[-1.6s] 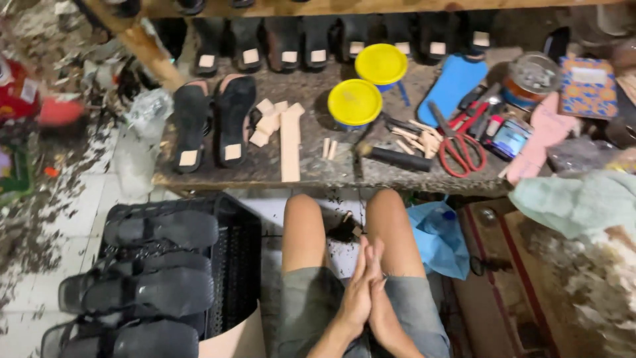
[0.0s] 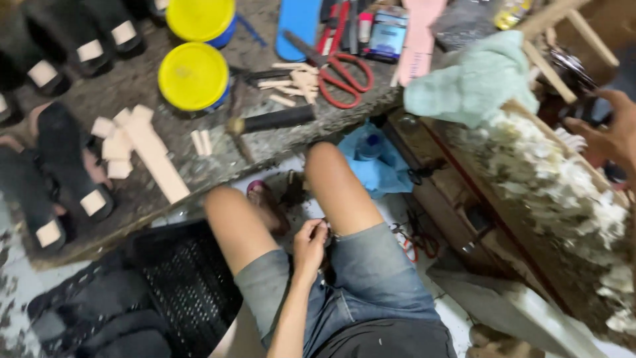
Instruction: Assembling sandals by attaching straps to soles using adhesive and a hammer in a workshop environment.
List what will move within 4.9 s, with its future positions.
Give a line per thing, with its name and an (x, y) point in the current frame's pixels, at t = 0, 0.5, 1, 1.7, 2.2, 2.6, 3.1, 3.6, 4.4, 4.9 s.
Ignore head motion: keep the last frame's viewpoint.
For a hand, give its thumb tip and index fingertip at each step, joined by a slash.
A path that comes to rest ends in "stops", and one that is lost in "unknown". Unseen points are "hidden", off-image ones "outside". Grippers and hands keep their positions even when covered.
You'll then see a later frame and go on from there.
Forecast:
left hand: (324, 226)/(326, 223) (319, 223)/(323, 221) (315, 234)/(318, 232) (274, 180)/(271, 178) unknown

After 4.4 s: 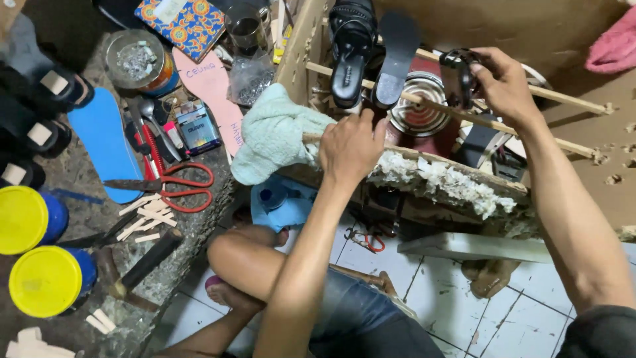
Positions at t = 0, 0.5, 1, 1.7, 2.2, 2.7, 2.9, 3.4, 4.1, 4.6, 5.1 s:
black strappy sandal with pink underside: (458, 78) (459, 64) (459, 65) (451, 68) (484, 61) (476, 67) (475, 66) (471, 70) (468, 51) (334, 269) (276, 354)
left hand: (386, 118)/(370, 124) (380, 122)/(364, 120) (380, 122)/(363, 121) (379, 123)/(363, 122) (380, 122)/(363, 122) (379, 123)/(362, 120) (378, 123)/(362, 121) (378, 123)/(363, 124) (388, 128)/(370, 102) (333, 269)/(313, 235) (260, 334)/(256, 328)
right hand: (475, 64)/(467, 56) (463, 57)/(456, 61) (473, 63)/(464, 63) (474, 57)/(472, 49) (492, 53)/(505, 38) (476, 63)/(489, 44) (474, 65)/(487, 45) (472, 66)/(486, 46) (505, 46)/(509, 44) (347, 243)/(336, 248) (212, 300)/(204, 283)

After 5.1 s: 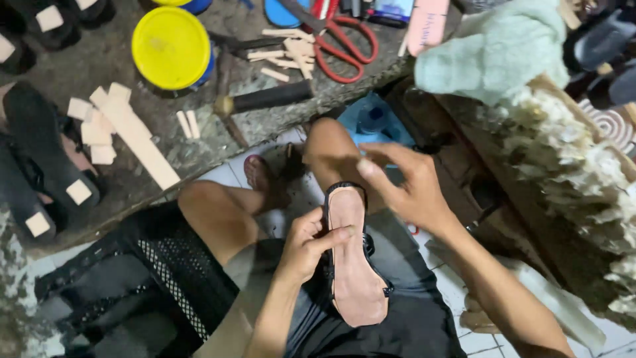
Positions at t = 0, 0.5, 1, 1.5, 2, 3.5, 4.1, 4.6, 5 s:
black strappy sandal with pink underside: (353, 256) (303, 241) (301, 231) (318, 241) (329, 246) (324, 261) (274, 236) (288, 234) (292, 239)
hammer with black handle: (258, 99) (242, 106) (406, 192) (378, 204) (375, 193) (363, 255) (399, 209) (399, 191) (377, 212)
left hand: (351, 230)/(345, 222) (321, 224)/(297, 233) (318, 216)/(318, 211) (329, 222)/(327, 216) (332, 229)/(328, 222) (337, 244)/(327, 233) (279, 243)/(264, 231) (285, 247)/(273, 239) (289, 250)/(275, 242)
right hand: (357, 169)/(355, 147) (256, 113)/(245, 93) (359, 204)/(368, 217) (363, 213)/(379, 215) (370, 201)/(373, 238) (361, 261)/(370, 253) (391, 230)/(383, 227) (389, 211)/(380, 226) (380, 221)/(379, 261)

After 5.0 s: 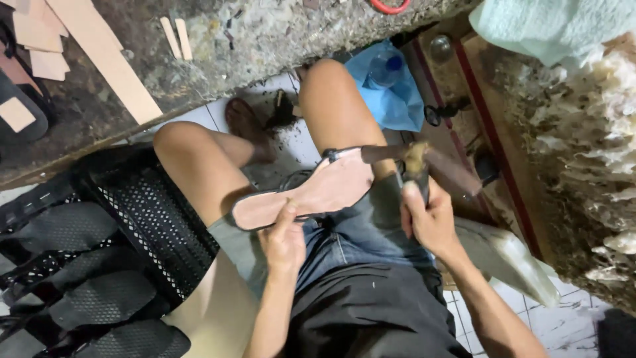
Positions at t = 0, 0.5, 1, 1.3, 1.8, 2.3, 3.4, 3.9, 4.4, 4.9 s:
black strappy sandal with pink underside: (308, 193) (310, 188) (306, 188) (311, 184) (304, 182) (304, 199) (290, 189) stops
hammer with black handle: (415, 169) (447, 193) (451, 199) (431, 218) (400, 225) (390, 207) (284, 34) stops
small beige strip: (184, 39) (184, 39) (184, 39) (184, 39) (184, 39) (184, 39) (184, 34) (224, 138) (233, 149) (252, 177)
left hand: (293, 205)/(277, 195) (289, 205)/(273, 197) (290, 205)/(274, 197) (290, 202)/(275, 197) (290, 198)/(274, 191) (305, 214)/(286, 202) (197, 179)/(180, 171) (208, 147)/(206, 139) (211, 152)/(215, 150) (225, 181)/(218, 168)
right hand: (416, 180)/(408, 223) (432, 204)/(411, 224) (427, 208)/(408, 233) (410, 232)/(398, 247) (388, 240)/(393, 243) (375, 219)/(380, 209) (164, 64)/(157, 12) (221, 170)/(178, 122) (225, 164)/(197, 132) (237, 171)/(223, 164)

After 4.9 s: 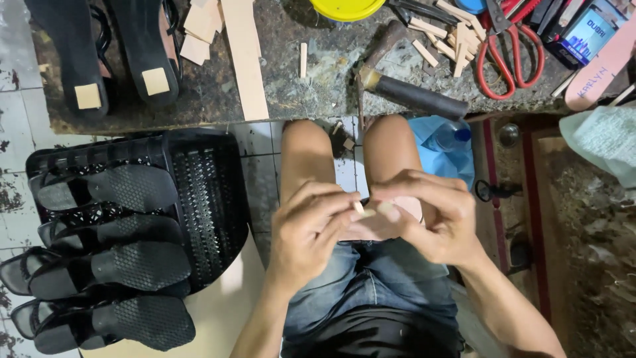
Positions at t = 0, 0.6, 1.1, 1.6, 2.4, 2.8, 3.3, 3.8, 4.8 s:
black strappy sandal with pink underside: (366, 227) (366, 227) (366, 227) (366, 227) (366, 227) (366, 227) (366, 227) (366, 227) (352, 228)
small beige strip: (362, 210) (399, 268) (405, 295) (405, 284) (407, 286) (411, 275) (409, 316) (402, 310) (333, 233)
peeled half of beige strip: hidden hidden hidden hidden hidden (377, 271) (353, 289) (357, 298) (327, 260)
left hand: (355, 210)/(357, 198) (390, 298)/(403, 281) (408, 356)/(407, 320) (407, 335)/(408, 306) (394, 290)/(393, 282) (358, 276)/(351, 261) (329, 296)/(323, 286) (336, 301)/(336, 294) (321, 263)/(330, 249)
right hand: (378, 207)/(368, 197) (412, 295)/(402, 276) (423, 324)/(412, 306) (419, 309)/(409, 290) (414, 297)/(408, 284) (435, 283)/(427, 276) (421, 326)/(430, 318) (413, 326)/(420, 315) (347, 232)/(345, 230)

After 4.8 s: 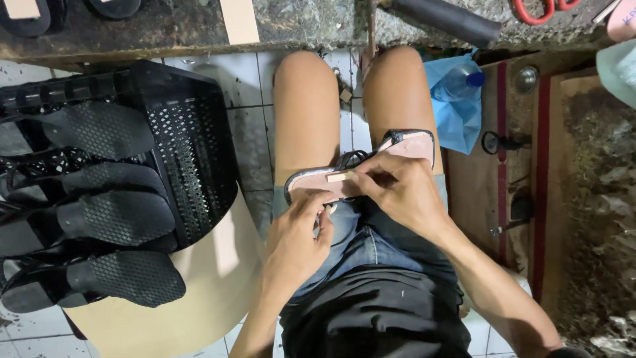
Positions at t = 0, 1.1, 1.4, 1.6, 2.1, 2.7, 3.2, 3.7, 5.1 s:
black strappy sandal with pink underside: (358, 174) (356, 174) (356, 174) (356, 174) (354, 177) (356, 177) (361, 173) (361, 173) (369, 158)
peeled half of beige strip: (331, 208) (328, 206) (327, 209) (327, 208) (327, 208) (330, 207) (353, 216) (344, 197) (340, 182)
left hand: (324, 211)/(334, 195) (321, 212)/(332, 176) (320, 216)/(327, 173) (320, 215)/(328, 173) (320, 214)/(327, 173) (323, 212)/(334, 176) (338, 219)/(337, 208) (330, 199)/(333, 194) (332, 182)/(340, 171)
right hand: (355, 175)/(353, 172) (352, 175)/(350, 174) (347, 172)/(350, 174) (348, 171)/(353, 177) (355, 163)/(369, 159) (353, 171)/(354, 165) (359, 225)/(352, 210) (352, 201)/(361, 194) (349, 176)/(341, 170)

